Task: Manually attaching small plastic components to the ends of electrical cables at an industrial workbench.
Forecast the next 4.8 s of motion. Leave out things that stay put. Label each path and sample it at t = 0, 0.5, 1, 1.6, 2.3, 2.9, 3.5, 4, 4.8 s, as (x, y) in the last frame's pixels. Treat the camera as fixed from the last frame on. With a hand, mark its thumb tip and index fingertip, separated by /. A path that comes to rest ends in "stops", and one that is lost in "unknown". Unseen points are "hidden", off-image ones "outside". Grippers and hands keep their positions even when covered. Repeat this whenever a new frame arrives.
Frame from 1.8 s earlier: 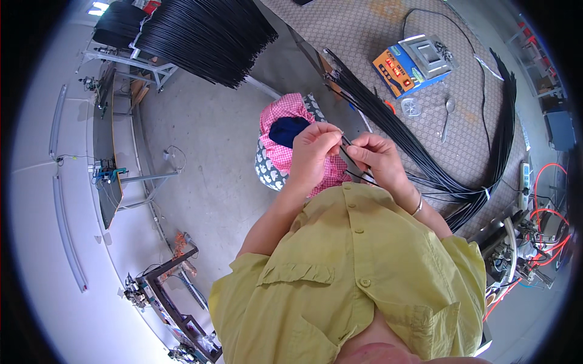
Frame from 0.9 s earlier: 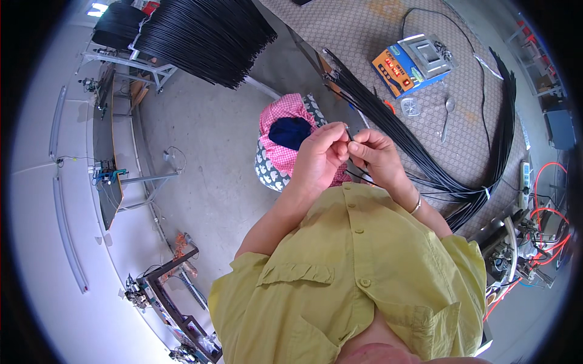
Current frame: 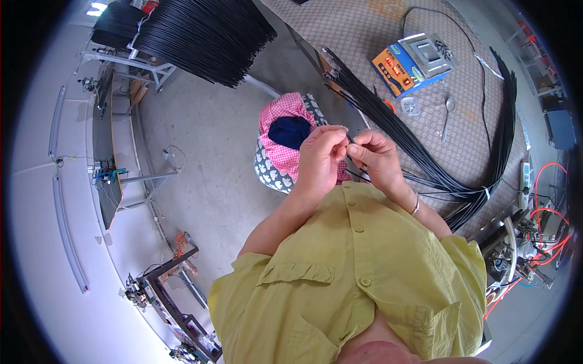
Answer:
thin black cable: (352, 142) (351, 144) (352, 142) (347, 96) (346, 96) (346, 96) (346, 96) hidden hidden
thin black cable: hidden hidden hidden hidden hidden (343, 132) (349, 138) (354, 151) (351, 145)
left hand: (338, 130)/(342, 132) (335, 126)/(339, 133) (331, 126)/(341, 134) (308, 148)/(317, 150) (331, 142)/(336, 142) (338, 120)/(340, 116) (338, 144)/(335, 141) (331, 151)/(335, 156) (337, 142)/(340, 139)
right hand: (353, 146)/(355, 147) (353, 149)/(355, 150) (353, 148)/(353, 147) (368, 119)/(368, 111) (381, 125)/(385, 122) (378, 159)/(379, 154) (354, 146)/(359, 142) (359, 160)/(360, 153) (356, 151)/(353, 151)

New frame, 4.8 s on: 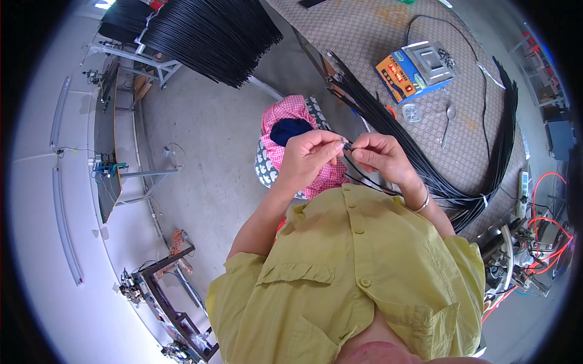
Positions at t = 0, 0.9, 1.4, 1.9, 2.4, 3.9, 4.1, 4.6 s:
left hand: (338, 145)/(341, 142) (337, 130)/(343, 134) (336, 133)/(342, 141) (337, 133)/(345, 139) (341, 143)/(346, 137) (344, 141)/(343, 139) (342, 137)/(344, 138) (336, 130)/(344, 138)

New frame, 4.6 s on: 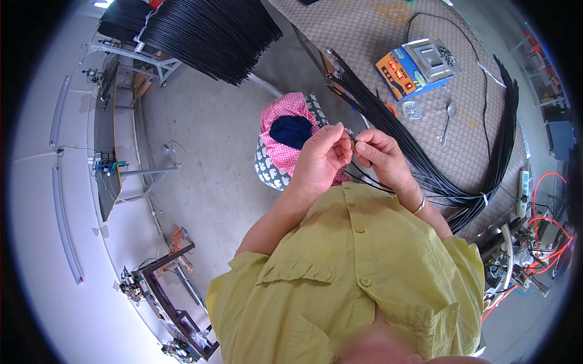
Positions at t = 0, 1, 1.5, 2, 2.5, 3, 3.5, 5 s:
left hand: (335, 127)/(343, 135) (335, 125)/(342, 130) (341, 136)/(344, 130) (341, 138)/(344, 135) (342, 129)/(346, 128) (334, 127)/(342, 130) stops

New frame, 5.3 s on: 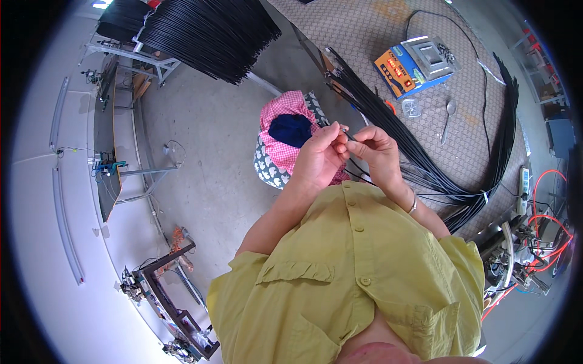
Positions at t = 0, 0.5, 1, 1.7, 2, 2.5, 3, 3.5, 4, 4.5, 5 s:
thin black cable: (352, 138) (351, 137) (349, 138) (346, 138) (344, 121) (345, 97) (345, 97) hidden hidden hidden hidden
thin black cable: hidden hidden hidden hidden hidden hidden (361, 140) (344, 131) (342, 135) (337, 133) (347, 131)
left hand: (333, 123)/(343, 129) (333, 124)/(341, 128) (335, 129)/(340, 127) (329, 121)/(333, 125) (316, 109)/(321, 110) (325, 131)/(327, 131) (345, 134)/(348, 135) (333, 119)/(332, 114) (334, 134)/(334, 129) (313, 110)/(314, 120) (333, 123)/(336, 118)
right hand: (354, 143)/(359, 141) (353, 142)/(359, 139) (350, 145)/(356, 141) (349, 145)/(350, 141) (370, 140)/(369, 135) (387, 130)/(388, 129) (383, 151)/(382, 145) (353, 142)/(355, 136) (347, 141)/(346, 138) (348, 138)/(345, 142) (356, 133)/(350, 139)

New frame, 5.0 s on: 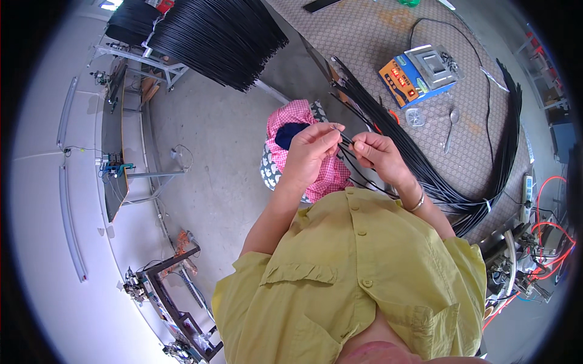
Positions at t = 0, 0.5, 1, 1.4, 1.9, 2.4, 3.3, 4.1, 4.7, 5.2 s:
orange-handled scissors: (392, 114) (392, 114) (392, 114) (392, 114) (392, 114) (393, 112) (348, 141) (367, 153) (370, 159) (380, 131)
thin black cable: hidden hidden hidden hidden (338, 149) (338, 165) (338, 154) (345, 164) (345, 167) (346, 162)
left hand: (335, 133)/(339, 128) (339, 138)/(342, 127) (346, 135)/(345, 133) (323, 115)/(330, 115) (327, 136)/(333, 130) (329, 150)/(335, 147) (332, 139)/(338, 136) (346, 145)/(353, 149) (351, 148)/(357, 155) (346, 144)/(352, 145)
right hand: (358, 143)/(352, 149) (359, 143)/(353, 150) (364, 145)/(358, 158) (369, 139)/(363, 151) (372, 123)/(372, 124) (395, 115)/(397, 117) (367, 129)/(358, 131) (372, 162)/(355, 153) (361, 169)/(357, 160) (371, 130)/(378, 118)

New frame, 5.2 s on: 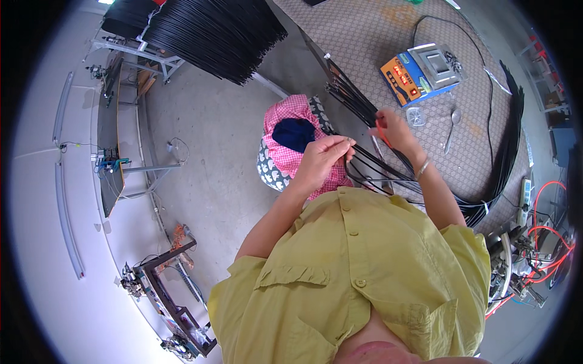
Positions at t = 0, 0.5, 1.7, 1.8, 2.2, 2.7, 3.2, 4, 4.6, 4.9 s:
orange-handled scissors: (381, 129) (375, 104) (383, 104) stops
thin black cable: (345, 162) (339, 160) (347, 141) (347, 142) (346, 152) (350, 149) (348, 146) (349, 146) (355, 148) (355, 148)
left hand: (346, 144)/(352, 145) (331, 144)/(333, 142) (334, 140)/(337, 134) (336, 140)/(338, 134) (333, 145)/(334, 141) (339, 143)/(345, 140) (341, 143)/(339, 134) (338, 141)/(342, 135) (334, 137)/(341, 138) (336, 137)/(342, 141)
right hand: (372, 129)/(379, 116) (379, 102)/(381, 96) (356, 140)/(351, 147) (355, 143)/(350, 151) (353, 152)/(349, 158) (358, 152)/(351, 153) (348, 153)/(352, 149) (355, 151)/(353, 153) (363, 148)/(358, 158) (364, 146)/(358, 157)

